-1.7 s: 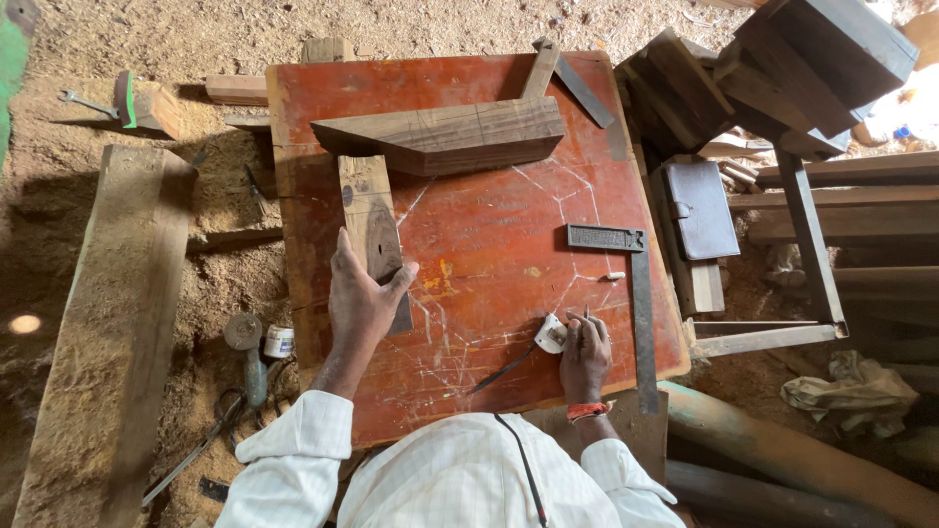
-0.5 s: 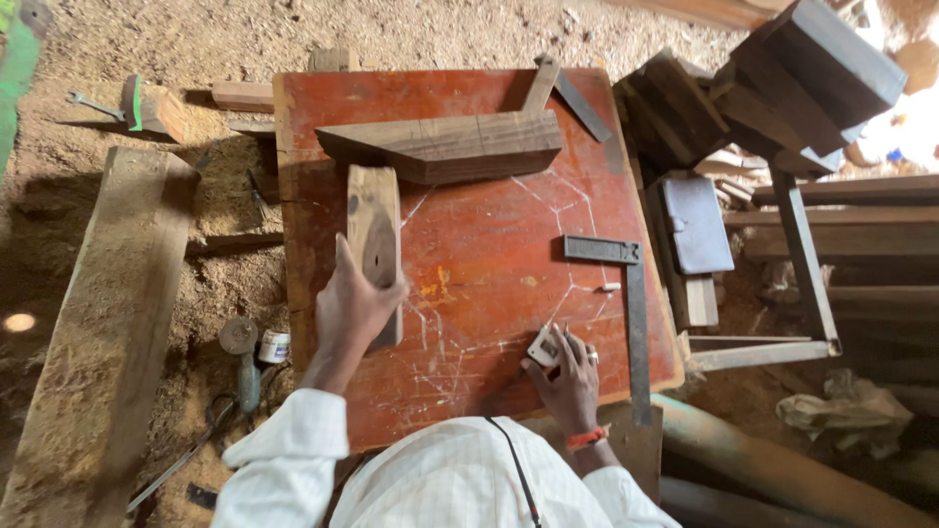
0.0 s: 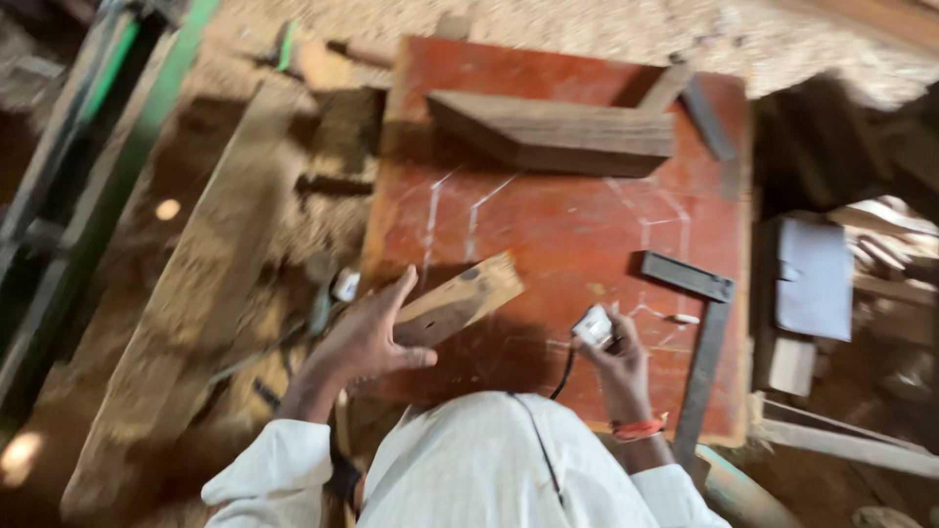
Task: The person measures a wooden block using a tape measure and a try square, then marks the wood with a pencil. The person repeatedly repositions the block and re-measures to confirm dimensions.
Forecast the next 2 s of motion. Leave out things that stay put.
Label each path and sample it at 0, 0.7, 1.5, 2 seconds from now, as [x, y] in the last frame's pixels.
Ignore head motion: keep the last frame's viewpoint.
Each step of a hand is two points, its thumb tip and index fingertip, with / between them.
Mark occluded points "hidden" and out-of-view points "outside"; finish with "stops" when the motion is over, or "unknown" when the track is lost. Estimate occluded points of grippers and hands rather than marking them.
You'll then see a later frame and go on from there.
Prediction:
short two-tone wooden block: [448, 305] [414, 321] stops
small white tape measure: [593, 327] [460, 404] [490, 404] [497, 254]
left hand: [424, 350]/[408, 262] [473, 411]/[450, 371] [523, 412]/[493, 381] [515, 266]/[520, 248]
right hand: [578, 341]/[594, 313] [462, 443]/[441, 380] [520, 404]/[498, 373] [596, 257]/[597, 260]

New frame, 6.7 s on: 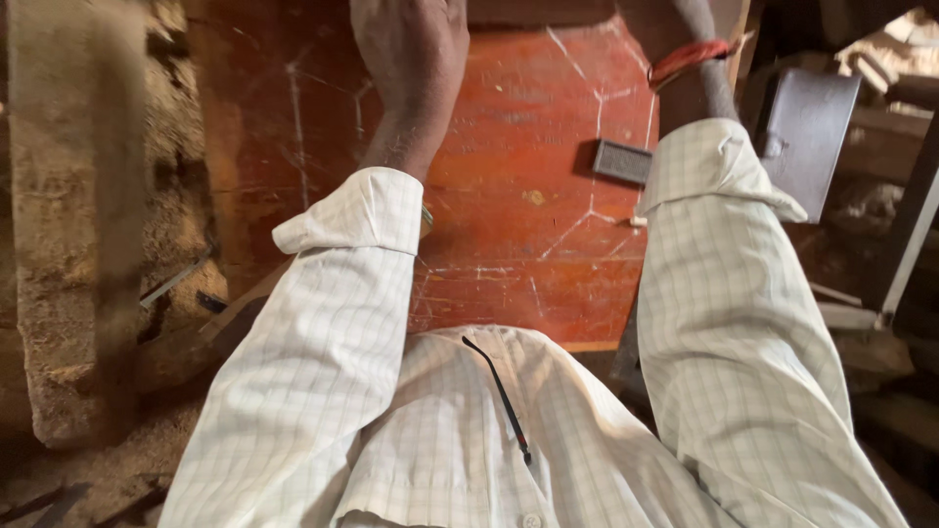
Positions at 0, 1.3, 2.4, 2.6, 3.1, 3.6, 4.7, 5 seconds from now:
short two-tone wooden block: [264, 301] [264, 301] [330, 282] [325, 282] [477, 170] [488, 144] [487, 137] [485, 220]
small white tape measure: hidden [212, 424] [484, 309] stops
thin pencil: hidden hidden [721, 222] [722, 203] hidden hidden hidden hidden
left hand: outside [243, 390]/[238, 386] [346, 346]/[260, 301] [321, 355]/[234, 292] [409, 210]/[421, 178] [432, 195]/[409, 126] [445, 208]/[397, 136] [457, 306]/[408, 254]
right hand: outside [529, 230]/[525, 217] [711, 255]/[707, 233] [700, 217]/[698, 199] [560, 197]/[592, 136] [588, 156]/[599, 124] [600, 93]/[576, 95] [588, 142]/[568, 153]

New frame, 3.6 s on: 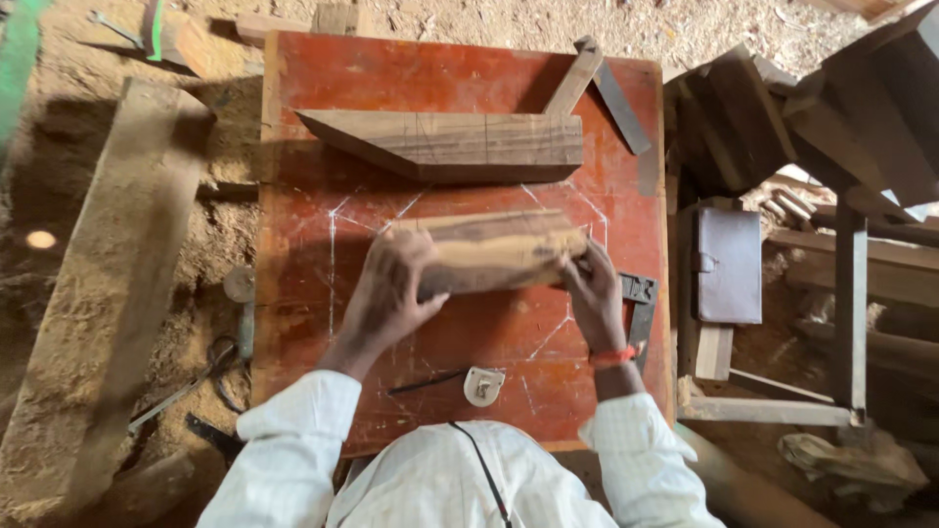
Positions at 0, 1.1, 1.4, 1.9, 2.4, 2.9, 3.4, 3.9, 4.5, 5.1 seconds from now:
short two-tone wooden block: [484, 252] [484, 246] [485, 306] [484, 312] [482, 310] [482, 307] [480, 308] [472, 323] stops
small white tape measure: [483, 386] [483, 386] [483, 386] [483, 386] [483, 386] [483, 386] [483, 386] [483, 386] [496, 380] [483, 434]
left hand: [443, 291]/[427, 241] [453, 301]/[418, 249] [465, 380]/[426, 335] [468, 388]/[428, 349] [465, 386]/[424, 347] [465, 384]/[425, 344] [466, 382]/[427, 342] [430, 374]/[385, 319] [512, 415]/[522, 376] [494, 444]/[477, 390]
right hand: [560, 258]/[566, 236] [565, 214]/[549, 216] [561, 249]/[548, 258] [566, 255]/[554, 266] [568, 257]/[557, 267] [571, 258]/[557, 269] [571, 258]/[551, 260] [628, 303]/[625, 286] [631, 350]/[631, 334] [509, 426]/[502, 414]

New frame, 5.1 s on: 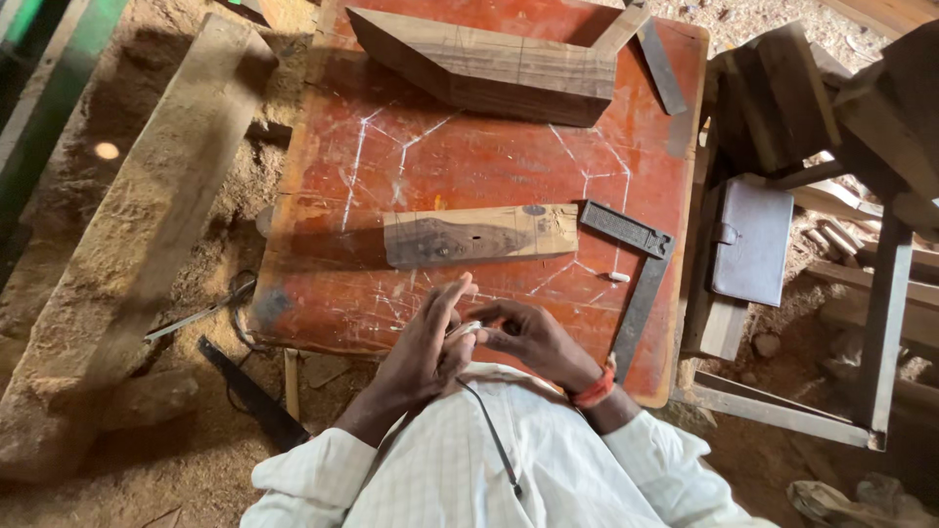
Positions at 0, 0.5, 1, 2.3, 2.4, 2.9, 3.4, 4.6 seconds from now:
small white tape measure: [461, 334] [417, 329] [369, 210] [361, 206] [356, 205] [367, 208] stops
thin pencil: [486, 298] hidden hidden hidden hidden hidden hidden [588, 198]
left hand: [468, 338]/[461, 279] [441, 324]/[444, 297] [385, 209]/[383, 207] [382, 204]/[377, 202] [378, 204]/[374, 202] [389, 208]/[384, 205] stops
right hand: [487, 338]/[483, 329] [515, 305]/[525, 310] [532, 186]/[534, 192] [525, 189]/[527, 190] [522, 186]/[523, 190] [526, 190]/[528, 192] [526, 190]/[528, 190] [590, 184]/[589, 158]

